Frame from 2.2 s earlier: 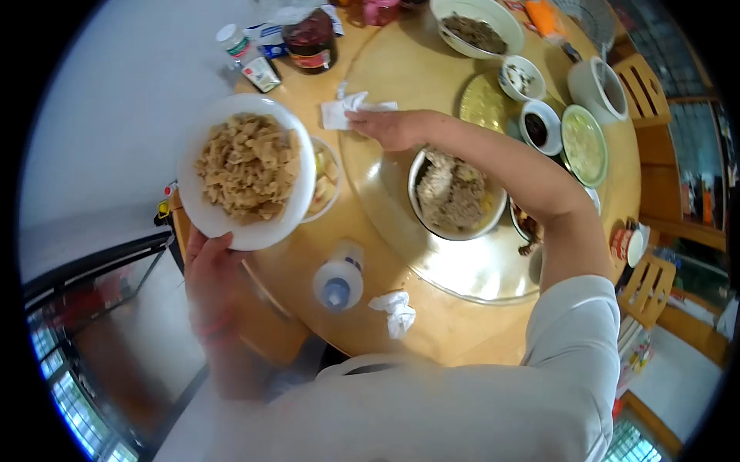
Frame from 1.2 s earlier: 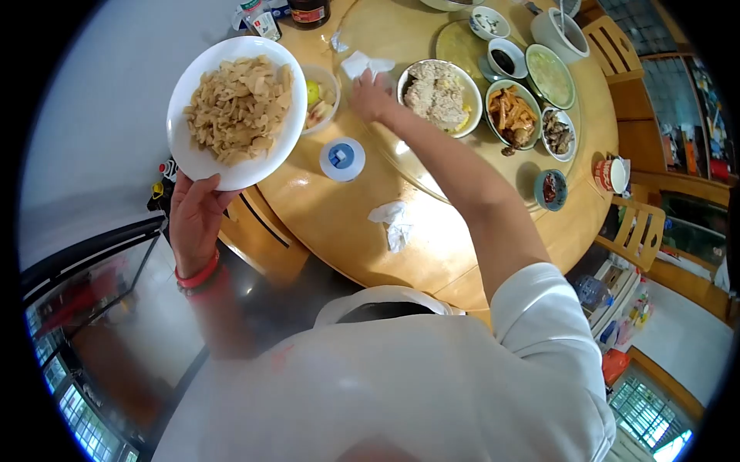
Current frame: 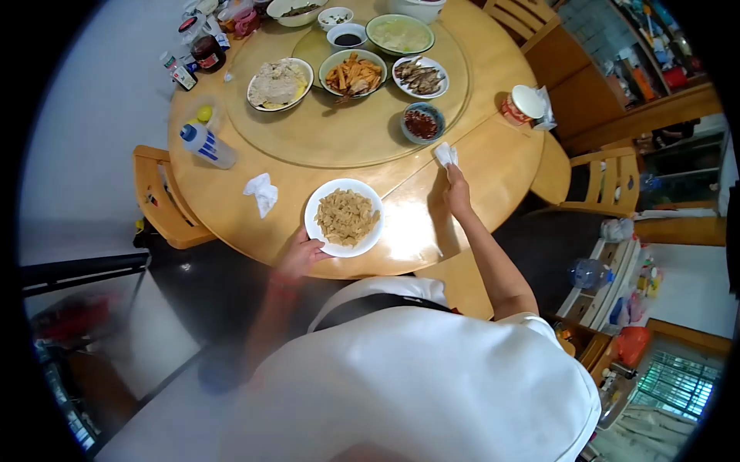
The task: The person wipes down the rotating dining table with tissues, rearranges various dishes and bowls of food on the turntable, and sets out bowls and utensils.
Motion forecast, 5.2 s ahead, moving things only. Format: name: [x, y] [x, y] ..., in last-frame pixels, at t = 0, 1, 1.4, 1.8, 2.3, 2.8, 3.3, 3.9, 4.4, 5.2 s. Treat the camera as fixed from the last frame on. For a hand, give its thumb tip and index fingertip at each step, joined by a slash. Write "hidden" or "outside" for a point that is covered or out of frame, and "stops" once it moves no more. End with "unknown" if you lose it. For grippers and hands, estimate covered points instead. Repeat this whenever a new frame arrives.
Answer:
white plate of pale stir-fried strips: [345, 217] [344, 232] [360, 214] stops
white wiping tissue: [445, 155] [460, 74] [447, 106] [458, 77] [442, 41] [377, 53] [444, 66] [447, 35] [448, 42] [450, 54]
white plate of fried fish: [420, 77] [420, 77] [420, 77] [420, 77] [410, 80] [430, 137] [415, 119] [398, 116] stops
metal ladle: outside outside outside outside outside outside outside outside outside [456, 4]
left hand: [323, 242]/[321, 215] [313, 242]/[312, 240] [321, 195]/[312, 191] [423, 114]/[418, 113] [420, 94]/[401, 92] [438, 156]/[419, 151] [422, 133]/[406, 128] outside outside [467, 23]/[475, 14]
right hand: [447, 180]/[448, 161] [464, 91]/[454, 76] [440, 124]/[434, 106] [456, 92]/[449, 77] [443, 59]/[433, 47] [399, 70]/[385, 60] [463, 79]/[446, 72] [460, 54]/[446, 41] unknown

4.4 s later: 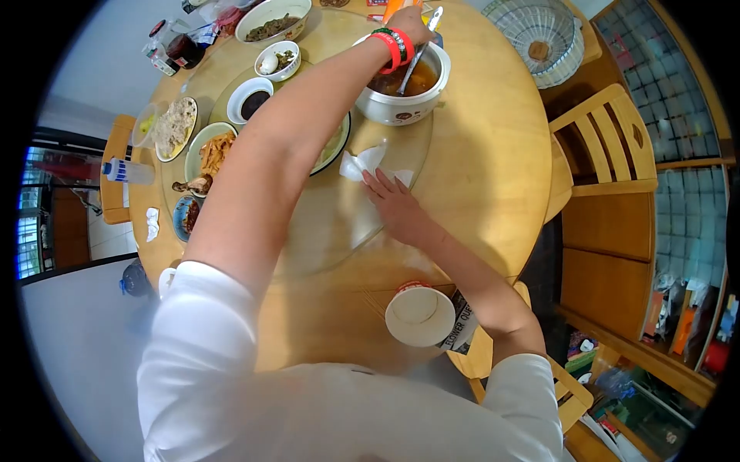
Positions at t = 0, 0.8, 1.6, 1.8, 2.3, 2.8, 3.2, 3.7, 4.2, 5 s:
white wiping tissue: [385, 154] [372, 176] [367, 180] [358, 181] [379, 142] [335, 178] [350, 176] [391, 139] [351, 149] [346, 143]
metal ladle: [416, 58] [339, 111] [277, 129] [252, 154] [237, 254] [255, 266] [314, 305] [388, 323] [400, 309] [400, 309]
large green bowl of vegetable soup: [333, 141] [333, 141] [333, 141] [333, 141] [333, 141] [333, 141] [333, 141] [333, 141] [333, 141] [306, 120]
left hand: [435, 35]/outside [324, 168]/[343, 155] [238, 157]/[242, 151] [219, 207]/[228, 189] [198, 300]/[207, 289] [218, 315]/[220, 297] [262, 335]/[267, 316] [344, 350]/[353, 329] [270, 195]/[281, 194] [272, 164]/[270, 164]

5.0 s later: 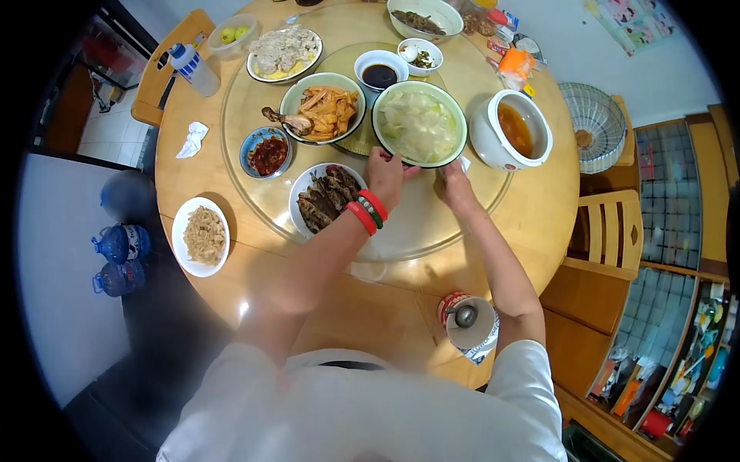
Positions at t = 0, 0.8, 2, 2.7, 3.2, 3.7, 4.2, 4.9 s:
white wiping tissue: [462, 165] [447, 148] [460, 102] [357, 154] [446, 82] [453, 160] [452, 109] [467, 164]
large green bowl of vegetable soup: [420, 124] [405, 105] [410, 195] [401, 235] [401, 227] [402, 188] [399, 164] [417, 140]
left hand: [398, 150]/[392, 149] [385, 129]/[380, 124] [393, 234]/[390, 234] [378, 275]/[376, 270] [379, 270]/[376, 267] [382, 227]/[380, 225] [375, 205]/[378, 199] [418, 115]/[397, 76]
right hand: [440, 176]/[433, 151] [417, 166]/[416, 143] [432, 122]/[437, 115] [366, 173]/[351, 155] [418, 93]/[431, 77] [441, 192]/[439, 166] [443, 138]/[446, 118] [444, 175]/[441, 150]

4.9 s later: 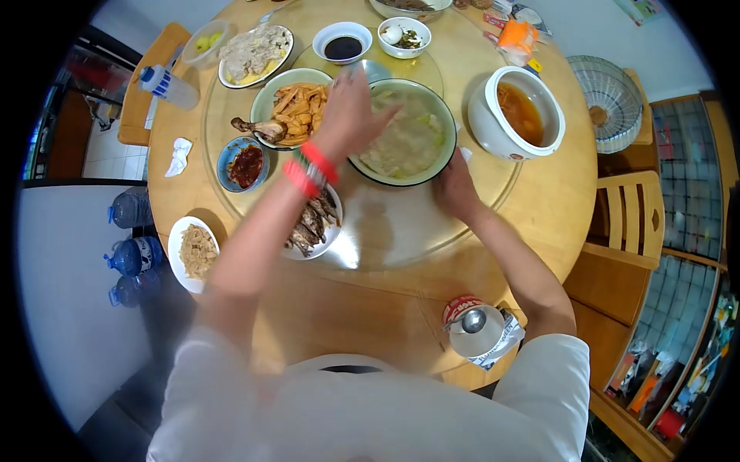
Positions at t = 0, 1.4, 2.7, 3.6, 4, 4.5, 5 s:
white wiping tissue: [465, 155] [462, 139] [420, 178] [313, 248] [290, 242] [315, 270] [282, 276]
large green bowl of vegetable soup: [402, 132] [397, 132] [405, 112] stops
small white bowl with egg and pickled greens: [404, 37] [400, 65] [262, 260] [271, 300] [266, 300] [262, 305] [271, 301]
left hand: [396, 105]/[364, 63] [404, 99]/[376, 15] [262, 291]/[230, 236] [273, 333]/[246, 283] [266, 328]/[233, 286] [250, 315]/[229, 289] [268, 321]/[253, 290]
right hand: [439, 169]/[432, 141] [422, 161]/[434, 127] [382, 198]/[396, 169] [306, 278]/[297, 256] [305, 254]/[300, 242] [340, 258]/[336, 258] [300, 303]/[279, 286]

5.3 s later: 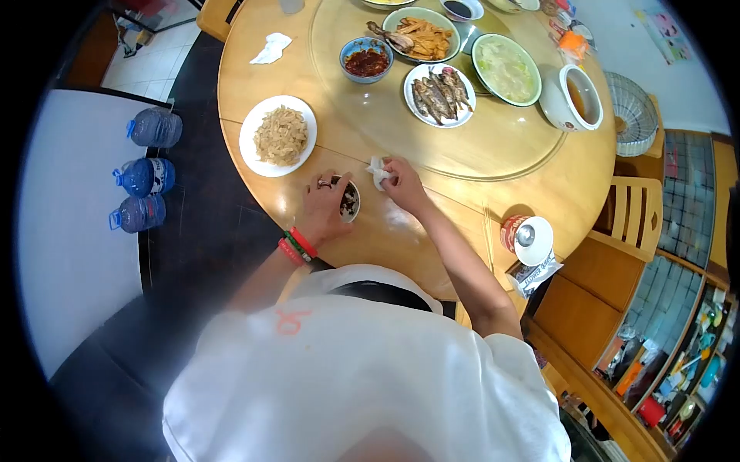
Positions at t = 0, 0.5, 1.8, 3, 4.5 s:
white wiping tissue: [379, 172] [324, 108] [426, 180] [384, 152] hidden
left hand: [350, 222]/[349, 175] [295, 185]/[285, 181] [265, 164]/[268, 161] [356, 154]/[356, 153] [377, 163]/[397, 132]
right hand: [384, 180]/[386, 173] [329, 111]/[326, 106] [422, 196]/[426, 187] [391, 149]/[388, 148] [503, 132]/[508, 130]

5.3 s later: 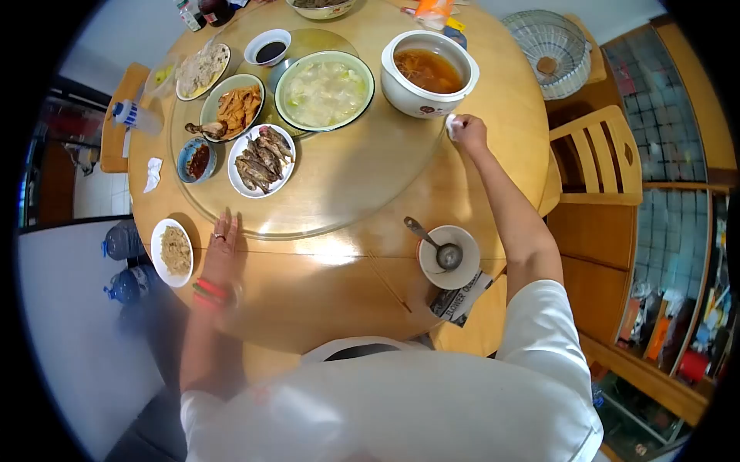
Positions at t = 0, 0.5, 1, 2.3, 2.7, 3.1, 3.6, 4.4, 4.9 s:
white wiping tissue: [453, 125] [474, 113] [471, 117] [396, 74] [410, 71] [405, 45] [348, 40] [404, 158] [412, 96]
large green bowl of vegetable soup: [324, 91] [324, 91] [324, 91] [328, 147] [330, 151] [330, 151] [330, 151] [330, 151] hidden
white ceramic pot of brown soup: [428, 73] [434, 82] [431, 85] [348, 58] [344, 68] stops
pale bowl of dark cooked greens: [321, 6] [321, 6] [321, 6] [321, 6] [321, 6] [321, 6] [321, 6] [321, 6] [370, 20]
left hand: [233, 245]/[235, 217] [222, 238]/[226, 209] [310, 153]/[318, 154] [322, 218]/[321, 218] [330, 245]/[307, 211] [318, 250]/[294, 213] [303, 251]/[280, 214] [415, 54]/[405, 52] [377, 39]/[376, 33]
right hand: [453, 125]/[453, 124] [489, 87]/[475, 102] [465, 95]/[465, 100] [381, 53]/[386, 59] [401, 77]/[404, 76] [409, 59]/[404, 49] [353, 44]/[340, 46] [420, 173]/[404, 164] [420, 109]/[417, 91]

